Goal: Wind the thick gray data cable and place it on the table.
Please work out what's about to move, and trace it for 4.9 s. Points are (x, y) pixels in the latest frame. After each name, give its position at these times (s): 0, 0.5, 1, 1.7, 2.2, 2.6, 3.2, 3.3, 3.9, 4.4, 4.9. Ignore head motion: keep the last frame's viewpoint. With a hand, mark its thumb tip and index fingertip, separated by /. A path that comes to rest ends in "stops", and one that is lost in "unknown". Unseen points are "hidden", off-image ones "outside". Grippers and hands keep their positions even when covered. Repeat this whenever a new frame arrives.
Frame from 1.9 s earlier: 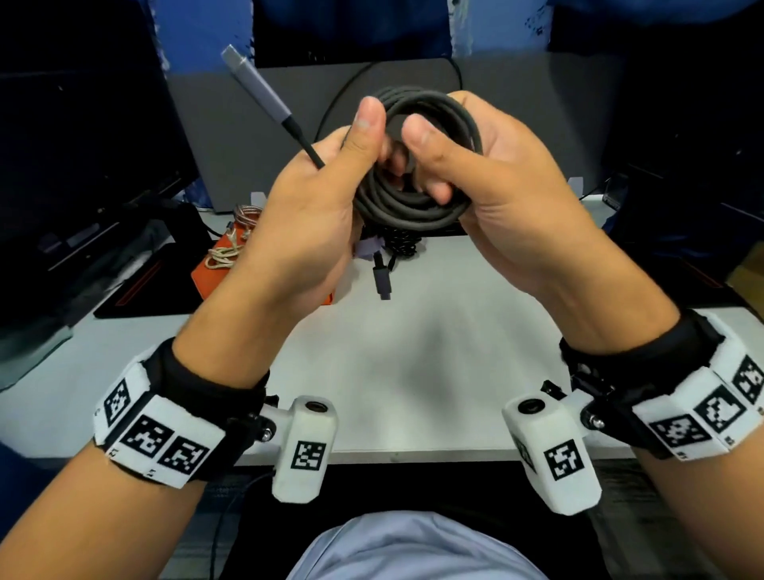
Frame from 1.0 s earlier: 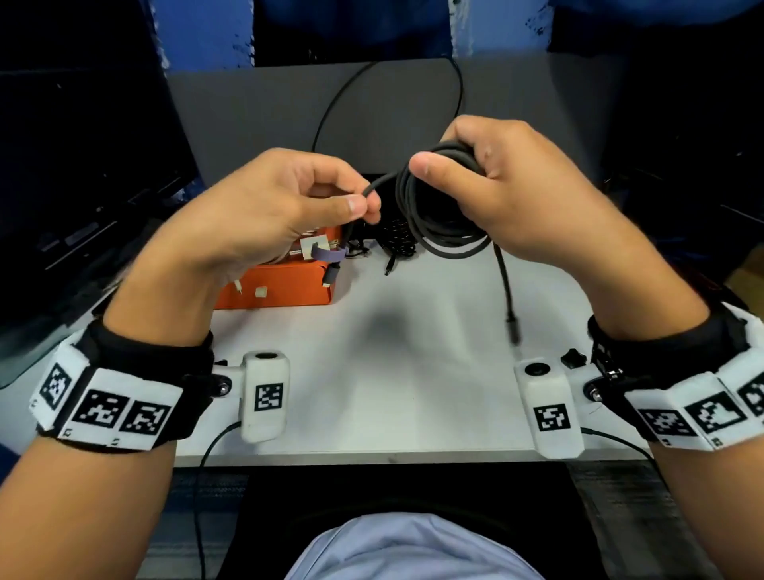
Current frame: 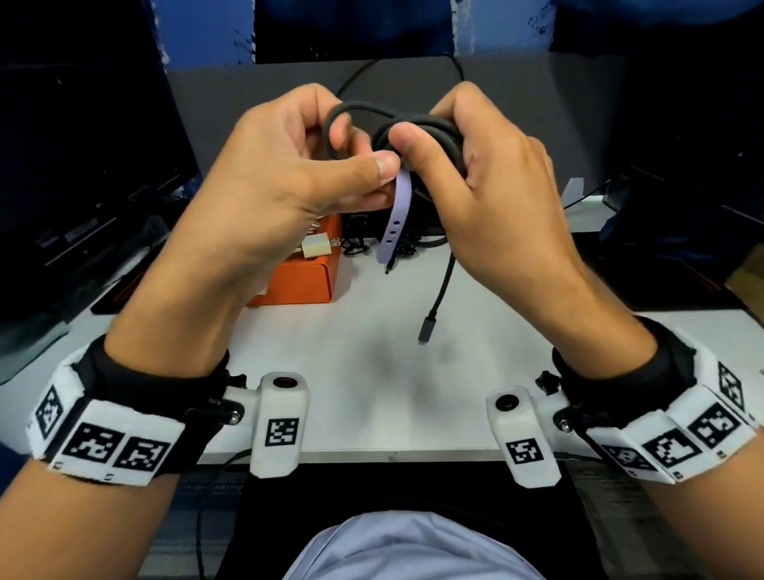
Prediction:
thick gray data cable: (415, 177) (398, 208) (415, 208) (418, 187) (397, 172) (383, 147) (378, 114) (384, 112) (416, 155) (394, 152) (392, 152)
left hand: (394, 170)/(348, 150) (410, 210)/(374, 124) (412, 188)/(415, 184) (391, 144)/(388, 181) (369, 129)/(371, 162) (343, 100)/(339, 142) (337, 81)/(354, 134) (337, 81)/(356, 135) (376, 109)/(378, 148) (363, 108)/(366, 141) (363, 111)/(352, 150)
right hand: (407, 122)/(432, 151) (387, 149)/(411, 182) (397, 141)/(420, 181) (432, 155)/(415, 161) (459, 148)/(440, 164) (389, 212)/(393, 200) (423, 186)/(420, 208) (429, 179)/(423, 200) (468, 103)/(435, 101) (401, 123)/(384, 151) (373, 177)/(378, 194)

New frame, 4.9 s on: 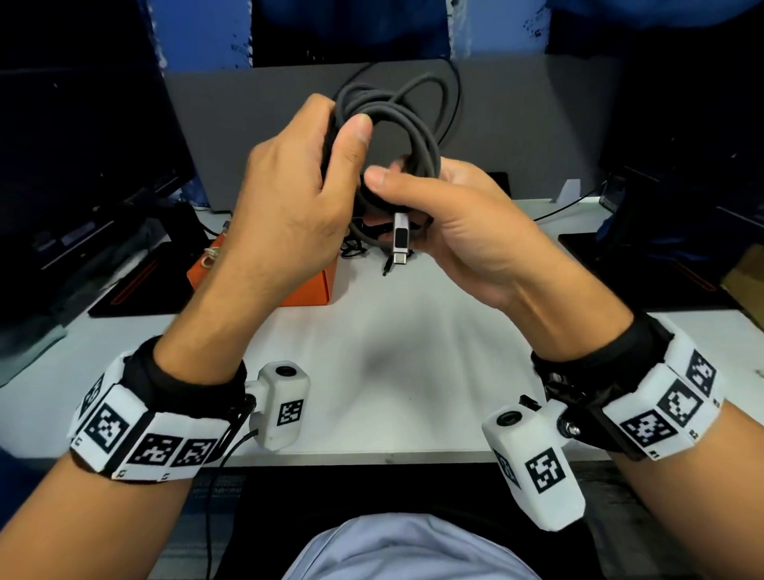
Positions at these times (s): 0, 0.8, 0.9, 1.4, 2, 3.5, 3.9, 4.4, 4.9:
thick gray data cable: (387, 155) (379, 128) (378, 136) (344, 183) (342, 174) (328, 165) (329, 172) (347, 184) (426, 226)
left hand: (358, 115)/(347, 153) (360, 130)/(379, 145) (368, 139)/(382, 148) (353, 140)/(311, 107) (332, 107)/(322, 114) (311, 151)/(324, 125) (316, 123)/(341, 121) (323, 145)/(347, 158) (324, 170)/(343, 185)
right hand: (368, 180)/(373, 197) (432, 145)/(383, 156) (434, 147)/(383, 156) (370, 218)/(363, 235) (374, 197)/(360, 220) (369, 197)/(330, 213) (357, 202)/(330, 233) (386, 199)/(374, 229) (446, 226)/(443, 240)

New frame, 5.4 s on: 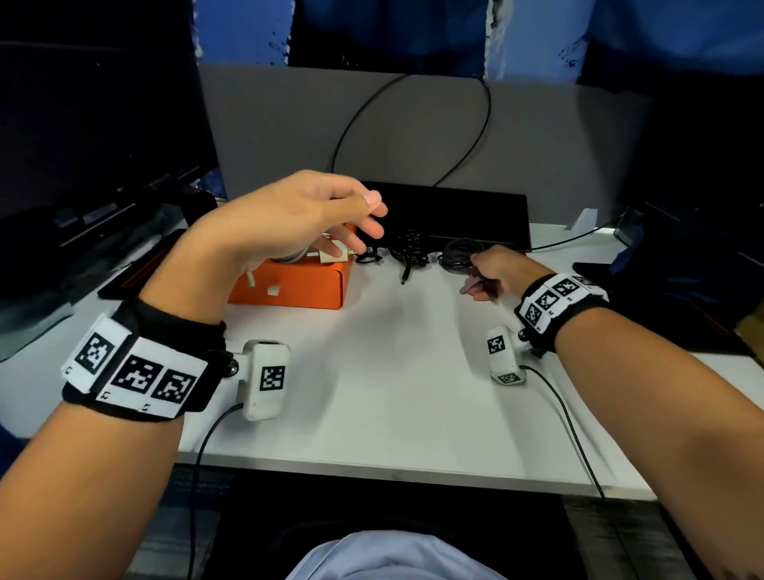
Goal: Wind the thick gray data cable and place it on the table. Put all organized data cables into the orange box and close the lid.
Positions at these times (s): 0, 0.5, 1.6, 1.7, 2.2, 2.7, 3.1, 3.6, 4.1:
orange drawer box: (292, 279) (292, 279) (292, 279) (274, 260) (280, 283) (282, 299) (281, 300) (267, 305) (281, 309)
small cream USB cable: (242, 251) (242, 251) (242, 251) (242, 251) (242, 251) (242, 251) (254, 311) (245, 296) (244, 286)
left hand: (377, 195)/(389, 214) (371, 197)/(384, 216) (217, 228)/(210, 245) (228, 235)/(224, 254) (245, 247)/(231, 264) stops
right hand: (477, 260)/(469, 278) (503, 268)/(499, 276) (265, 311)/(242, 289) (271, 314)/(255, 298) (281, 338)/(280, 347) (280, 262)/(301, 262) (275, 314)/(276, 319) (243, 345)/(266, 345) (262, 313)/(274, 309)

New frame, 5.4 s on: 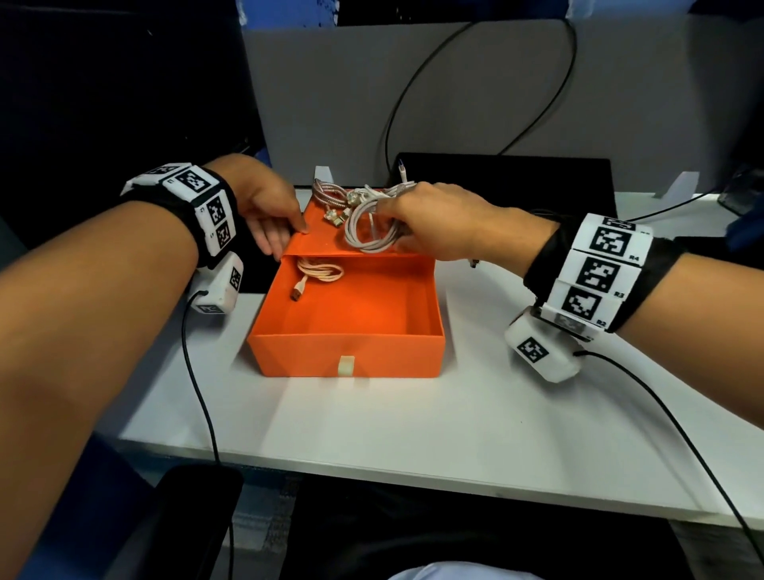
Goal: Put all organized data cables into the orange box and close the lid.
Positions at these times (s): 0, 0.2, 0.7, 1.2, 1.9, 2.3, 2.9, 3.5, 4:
pale cable with white charger: (372, 226) (325, 231) (355, 288) (365, 284) (378, 271) stops
white coiled cable: (379, 202) (379, 202) (379, 202) (379, 202) (377, 215) (322, 284) (331, 292) stops
small white bundled cable: (401, 188) (401, 188) (401, 188) (401, 188) (401, 188) (401, 188) (392, 189) (384, 190) (306, 276)
right hand: (395, 238)/(381, 224) (360, 252)/(359, 239) (362, 270)/(345, 251) (359, 289)/(388, 287) (394, 215)/(392, 214) (341, 274)/(336, 275) (317, 223)/(327, 219) (405, 189)/(392, 186) (321, 274)/(303, 274)

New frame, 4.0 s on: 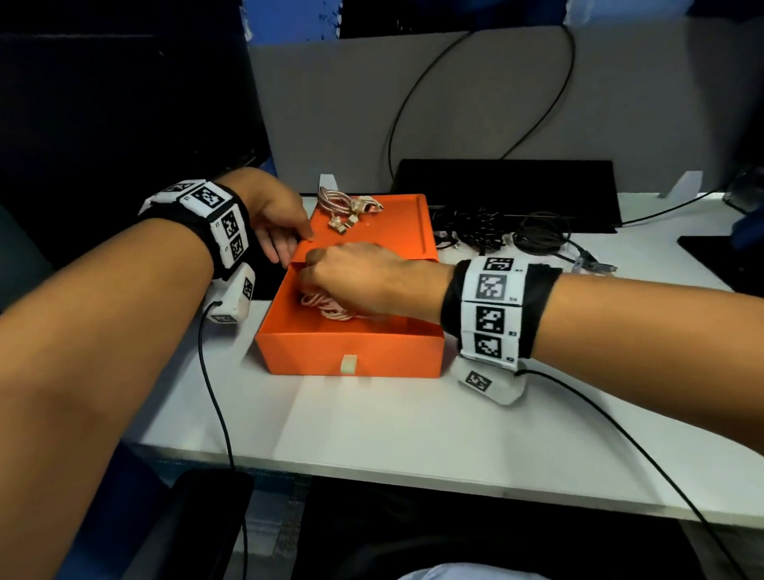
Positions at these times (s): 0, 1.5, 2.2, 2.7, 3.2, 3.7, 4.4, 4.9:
braided pink-white cable: (343, 205) (349, 204) (361, 202) (372, 308) (366, 312) (378, 312) (381, 327) (382, 320)
right hand: (328, 280)/(309, 281) (353, 234)/(369, 208) (388, 200)/(399, 184) (408, 308)/(407, 303) (371, 318)/(347, 296) (341, 306)/(369, 300) (385, 310)/(400, 299) (390, 290)/(409, 282)

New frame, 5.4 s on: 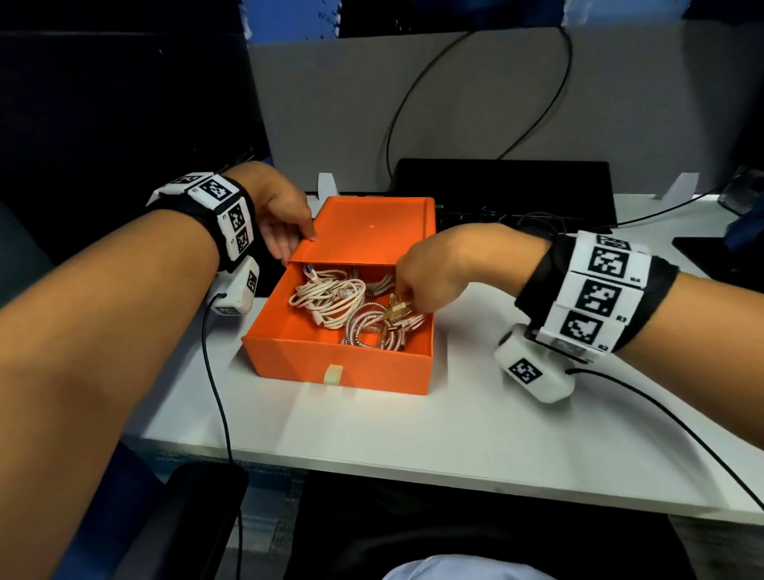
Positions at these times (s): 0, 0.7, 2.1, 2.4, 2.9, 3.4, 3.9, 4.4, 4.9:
thick gray data cable: (540, 224) (540, 224) (536, 235) (551, 241) (467, 174) (301, 325) (311, 320) stops
braided pink-white cable: (377, 325) (367, 324) (398, 313) stops
small black cable: (449, 235) (449, 235) (449, 235) (449, 235) (449, 235) (449, 235) (449, 235) (450, 245) (457, 184)
right hand: (409, 303)/(414, 307) (368, 278)/(368, 282) (535, 247)/(544, 225) (550, 257)/(561, 253) (485, 179)/(493, 185) (340, 330)/(325, 346) (391, 182)/(389, 202) (452, 261)/(457, 245) (453, 193)/(466, 190)

